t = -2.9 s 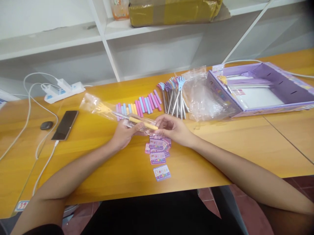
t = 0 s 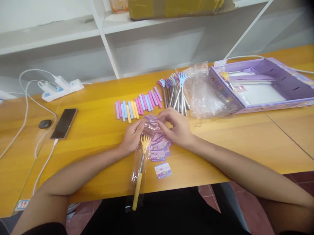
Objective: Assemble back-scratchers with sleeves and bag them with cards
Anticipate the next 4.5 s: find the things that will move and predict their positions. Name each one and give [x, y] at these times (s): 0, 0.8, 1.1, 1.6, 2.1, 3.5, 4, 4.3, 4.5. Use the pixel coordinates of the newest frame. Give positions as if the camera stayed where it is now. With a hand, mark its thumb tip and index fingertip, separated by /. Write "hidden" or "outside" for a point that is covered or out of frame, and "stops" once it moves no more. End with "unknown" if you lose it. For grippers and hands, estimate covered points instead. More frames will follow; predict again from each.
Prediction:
yellow back-scratcher in clear bag: [141, 170] [143, 170] [143, 170] [145, 169] [146, 169] [230, 54] [234, 67] [237, 78] [239, 84]
purple printed card: [151, 123] [152, 124] [154, 126] [156, 127] [156, 128] outside [248, 19] [229, 48] [222, 58]
left hand: [146, 122]/[151, 127] [154, 129]/[156, 123] [154, 130]/[155, 118] [155, 131]/[156, 124] [156, 136]/[155, 115] [136, 116]/[142, 117] [138, 118]/[143, 120] [139, 119]/[144, 122] [135, 117]/[138, 119]
right hand: [156, 123]/[157, 122] [157, 125]/[153, 117] [156, 122]/[156, 117] [159, 117]/[160, 113] [161, 115]/[160, 112] [228, 54]/[225, 58] unknown

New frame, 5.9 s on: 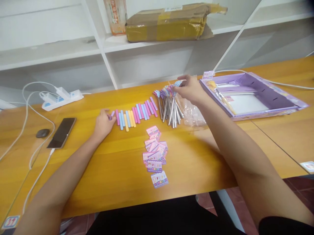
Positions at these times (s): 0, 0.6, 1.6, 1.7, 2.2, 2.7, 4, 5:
blue-claw telescopic back-scratcher: [173, 102] [162, 94] [149, 101] [150, 101] [146, 102] [143, 110] [140, 123] [165, 121]
purple handle sleeve: [112, 115] [126, 116] [125, 118] [125, 118] [122, 118] [126, 121] hidden hidden
left hand: [113, 117]/[110, 111] [126, 118]/[127, 121] [125, 119]/[130, 113] [126, 119]/[130, 114] [126, 118]/[127, 115] [128, 122]/[129, 118] [132, 131]/[131, 127] [101, 132]/[94, 135]
right hand: [170, 90]/[175, 81] [176, 64]/[174, 74] [165, 78]/[168, 80] [167, 78]/[170, 83] [164, 78]/[168, 90] [158, 86]/[162, 99] [155, 114]/[153, 117] [236, 108]/[226, 109]

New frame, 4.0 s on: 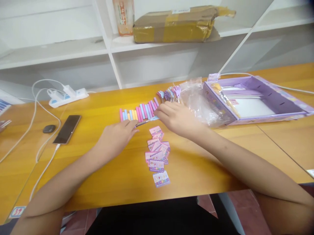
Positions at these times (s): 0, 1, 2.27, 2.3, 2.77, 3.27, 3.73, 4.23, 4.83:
blue-claw telescopic back-scratcher: [144, 122] [169, 121] [149, 114] [149, 114] [149, 111] [167, 94] [158, 97] [145, 91] [137, 103]
purple handle sleeve: hidden hidden hidden hidden [135, 113] [95, 96] [88, 96] [111, 98] [100, 98]
left hand: [136, 130]/[135, 126] [106, 129]/[98, 132] [130, 118]/[133, 118] [129, 118]/[132, 118] [125, 116]/[128, 119] [91, 96]/[91, 102] [83, 95]/[84, 100] [107, 100]/[107, 105] [118, 111]/[121, 113]
right hand: [160, 114]/[158, 117] [242, 111]/[231, 111] [165, 112]/[162, 114] [165, 111]/[162, 114] [170, 106]/[168, 113] [244, 90]/[254, 94] [236, 98]/[232, 98] [182, 85]/[179, 89] [153, 97]/[149, 103]

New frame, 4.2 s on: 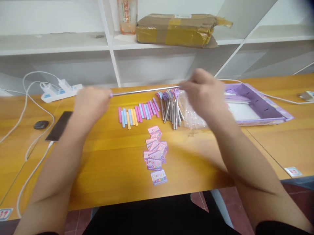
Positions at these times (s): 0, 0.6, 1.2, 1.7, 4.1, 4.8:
blue-claw telescopic back-scratcher: [146, 90] [137, 101] [157, 90] [153, 98] [140, 96] [147, 90]
purple handle sleeve: [110, 95] [99, 95] [89, 94] [95, 100] hidden [139, 112]
clear plastic bag: hidden hidden hidden hidden [196, 48] [137, 47]
left hand: [106, 97]/[106, 102] [118, 109]/[120, 111] [87, 94]/[88, 99] [92, 100]/[92, 105] [144, 109]/[141, 110] [155, 115]/[149, 120]
right hand: [182, 86]/[179, 90] [154, 97]/[150, 102] [216, 86]/[215, 93] [214, 98]/[215, 101] [197, 72]/[200, 78] [140, 98]/[143, 100]

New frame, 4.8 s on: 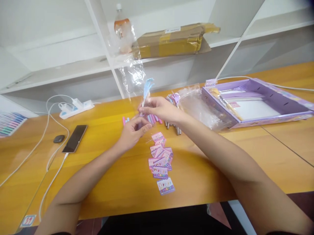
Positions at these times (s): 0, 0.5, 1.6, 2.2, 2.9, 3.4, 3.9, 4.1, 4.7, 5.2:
blue-claw telescopic back-scratcher: [144, 101] [151, 118] [134, 115] [119, 110] [110, 98] [122, 97] [136, 96] [144, 86] [129, 134] [133, 139]
purple handle sleeve: [139, 121] [166, 132] hidden [139, 119] [120, 106] [131, 108] [140, 111] [142, 112] [124, 152] [127, 155]
clear plastic bag: [130, 69] [97, 95] [99, 96] [92, 98] [109, 98] [120, 96] [134, 90] [144, 75] [129, 132] [134, 135]
left hand: [153, 124]/[149, 128] [111, 96]/[113, 101] [118, 101]/[124, 102] [110, 99]/[115, 101] [135, 107]/[137, 111] [142, 110]/[140, 115] [143, 116]/[145, 128] [137, 113]/[141, 124] [141, 114]/[138, 115] [146, 118]/[142, 121]
right hand: [138, 109]/[142, 110] [153, 122]/[155, 127] [135, 118]/[134, 119] [150, 128]/[151, 133] [138, 127]/[133, 112] [138, 114]/[142, 115] [139, 124]/[142, 116] [139, 128]/[142, 123] [145, 152]/[148, 150] [161, 140]/[163, 134]

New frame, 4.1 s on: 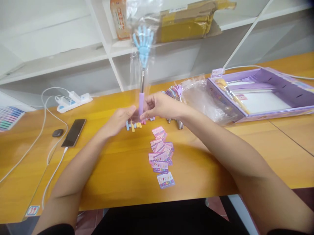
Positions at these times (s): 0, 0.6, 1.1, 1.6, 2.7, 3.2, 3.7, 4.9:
blue-claw telescopic back-scratcher: [143, 75] [128, 129] [132, 134] [132, 132] [132, 138] stops
purple handle sleeve: [141, 104] [122, 148] [125, 150] [130, 149] [128, 153] [127, 152] [126, 152] [128, 155]
clear plastic bag: [143, 62] [128, 127] [133, 129] [132, 127] [132, 134] stops
pink printed card: hidden hidden [157, 122] [151, 99] [146, 94] [146, 99] [146, 100] [141, 105]
left hand: [136, 106]/[140, 118] [140, 108]/[137, 108] [146, 111]/[142, 115] [138, 103]/[137, 102] [143, 114]/[143, 98] [143, 108]/[144, 102] [145, 110]/[145, 106] [142, 105]/[140, 111]
right hand: [138, 122]/[142, 116] [144, 147]/[148, 145] [162, 134]/[163, 128] [148, 100]/[149, 103] [147, 97]/[149, 94] [144, 103]/[148, 99] [143, 104]/[149, 101] [140, 111]/[146, 106]

